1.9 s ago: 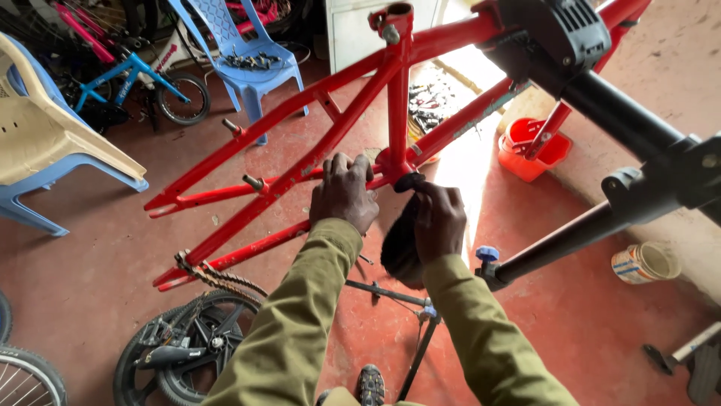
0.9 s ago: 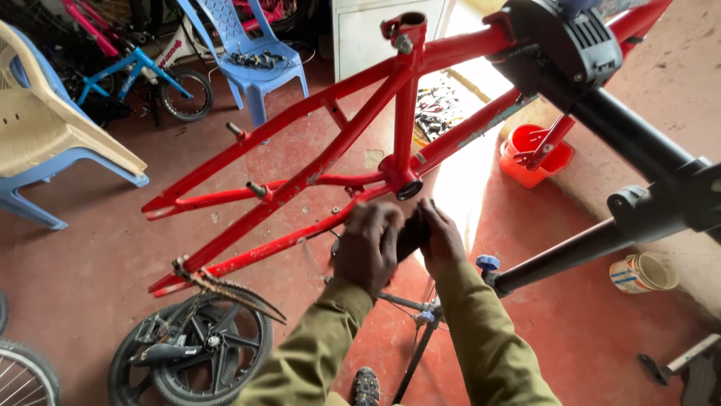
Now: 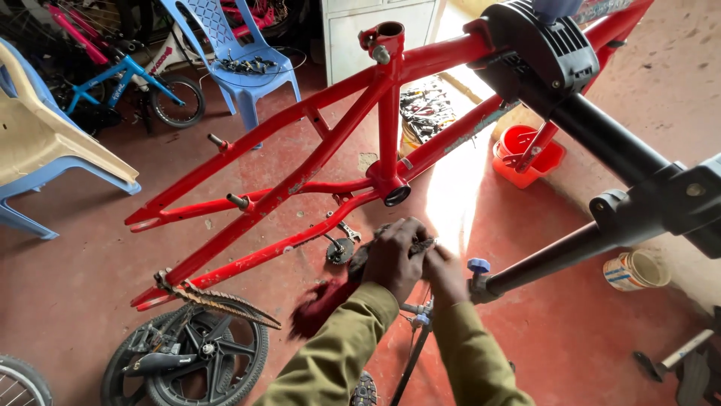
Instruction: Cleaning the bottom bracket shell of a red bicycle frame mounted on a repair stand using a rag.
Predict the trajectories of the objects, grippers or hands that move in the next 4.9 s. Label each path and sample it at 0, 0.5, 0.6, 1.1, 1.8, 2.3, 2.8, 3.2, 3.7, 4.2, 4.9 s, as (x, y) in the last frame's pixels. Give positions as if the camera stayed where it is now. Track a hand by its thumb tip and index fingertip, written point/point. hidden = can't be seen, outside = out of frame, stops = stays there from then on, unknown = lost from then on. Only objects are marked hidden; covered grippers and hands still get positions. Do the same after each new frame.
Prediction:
black and maroon rag: (358, 268) (400, 206) (399, 205) (362, 245) (421, 230) (363, 262) (408, 206) (373, 222) (360, 240) (364, 238) (372, 244)
left hand: (428, 247)/(424, 238) (418, 243)/(427, 230) (411, 243)/(419, 233) (352, 194)/(312, 186) (348, 188)/(313, 189) (346, 188)/(313, 188) (328, 189)/(313, 190) stops
right hand: (419, 241)/(420, 242) (402, 205)/(407, 198) (410, 195)/(404, 193) (386, 193)/(377, 207) (397, 214)/(399, 209) (406, 224)/(406, 222) (375, 202)/(403, 182) (390, 196)/(410, 186) (411, 175)/(406, 182) (389, 156)/(384, 165) (393, 170)/(385, 170)

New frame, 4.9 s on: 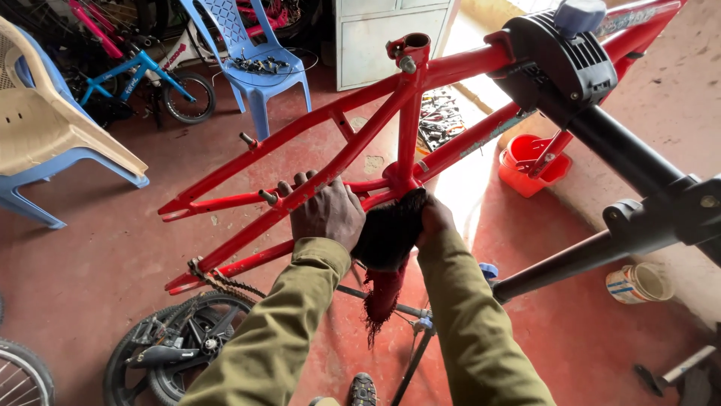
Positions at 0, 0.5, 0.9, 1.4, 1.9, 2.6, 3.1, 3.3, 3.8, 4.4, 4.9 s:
black and maroon rag: (388, 242) (405, 224) (397, 244) (420, 235) (424, 238) (408, 249) (376, 238) (371, 251) (413, 288) (408, 258) (412, 258)
left hand: (348, 191)/(332, 192) (348, 192)/(333, 194) (351, 193)/(334, 189) (352, 196)/(330, 189) (352, 200)/(333, 194) (350, 197)/(333, 190) (349, 199)/(330, 191) (350, 199)/(331, 190) (434, 244)/(427, 221) (403, 191)/(396, 217) (385, 248)/(385, 222)
right hand: (411, 171)/(402, 171) (409, 189)/(412, 188) (420, 193)/(420, 184) (405, 188)/(412, 168) (403, 198)/(411, 159) (416, 229)/(412, 203) (368, 214)/(384, 167) (363, 235)/(395, 194) (450, 233)/(433, 237) (434, 238)/(445, 224) (464, 242)/(450, 238)

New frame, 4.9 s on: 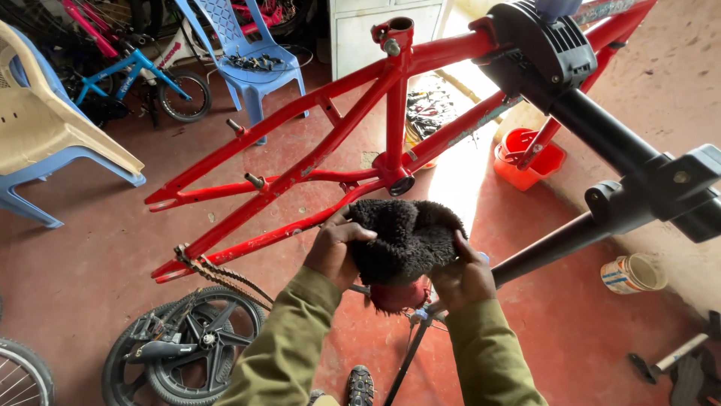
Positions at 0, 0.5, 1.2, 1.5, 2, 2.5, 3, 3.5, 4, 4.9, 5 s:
black and maroon rag: (402, 245) (419, 249) (416, 225) (404, 190) (407, 205) (418, 122) (384, 167) (394, 207) (417, 196) (428, 217) (434, 210)
left hand: (375, 234)/(375, 208) (393, 255)/(381, 251) (385, 206)/(378, 192) (352, 195)/(333, 218) (349, 188)/(330, 220) (346, 192)/(333, 221) (344, 199)/(333, 222) (349, 189)/(331, 221) stops
right hand: (453, 229)/(441, 226) (447, 236)/(443, 235) (441, 221)/(426, 206) (367, 210)/(375, 212) (368, 212)/(372, 219) (372, 123)/(406, 127) (379, 137)/(408, 141) (392, 199)/(407, 202) (405, 189)/(422, 191) (395, 216)/(411, 218) (401, 209)/(415, 214)

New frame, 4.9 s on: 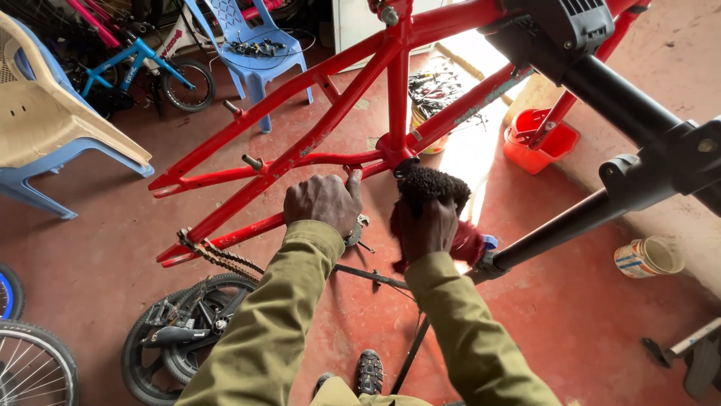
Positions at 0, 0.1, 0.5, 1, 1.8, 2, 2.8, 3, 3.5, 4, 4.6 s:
black and maroon rag: (435, 201) (442, 193) (383, 213) (391, 207) (422, 192) (428, 192) (418, 269) (436, 288) (436, 334) (421, 342) (364, 327)
left hand: (355, 174)/(337, 205) (355, 173)/(336, 206) (357, 170)/(335, 201) (359, 170)/(337, 204) (360, 169)/(338, 207) (362, 169)/(337, 205) (358, 183)/(336, 199) (357, 179)/(351, 179) (380, 216)/(374, 211) (392, 229)/(370, 219) (367, 254)/(366, 251)
right hand: (401, 201)/(418, 202) (407, 193)/(421, 198) (387, 178)/(395, 188) (423, 150)/(412, 153) (385, 177)/(409, 189) (395, 191)/(407, 193) (404, 247)/(414, 245) (421, 259)/(428, 260) (436, 296)/(437, 303) (425, 305)/(428, 308) (363, 289)/(372, 291)

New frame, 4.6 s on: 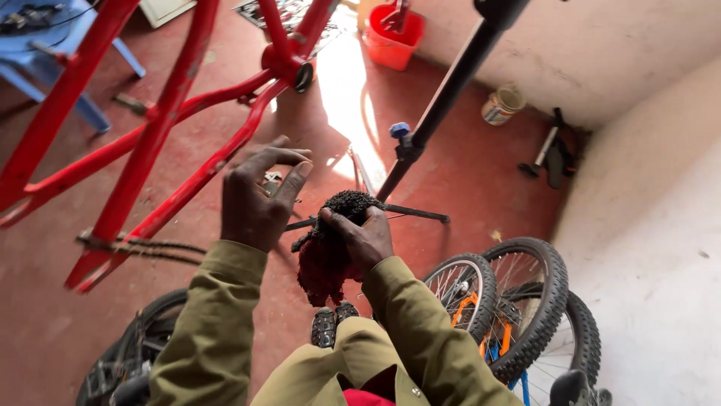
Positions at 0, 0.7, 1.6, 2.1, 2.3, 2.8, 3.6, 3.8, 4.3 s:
black and maroon rag: (336, 242) (228, 300) outside outside (33, 93) (62, 57) outside outside outside
left hand: (311, 165)/(308, 164) (187, 291)/(196, 290) outside outside (30, 78)/(43, 77) (69, 52)/(77, 49) outside outside outside
right hand: (319, 210)/(327, 210) (183, 289)/(208, 286) outside outside (16, 80)/(25, 75) (51, 49)/(75, 42) outside outside outside

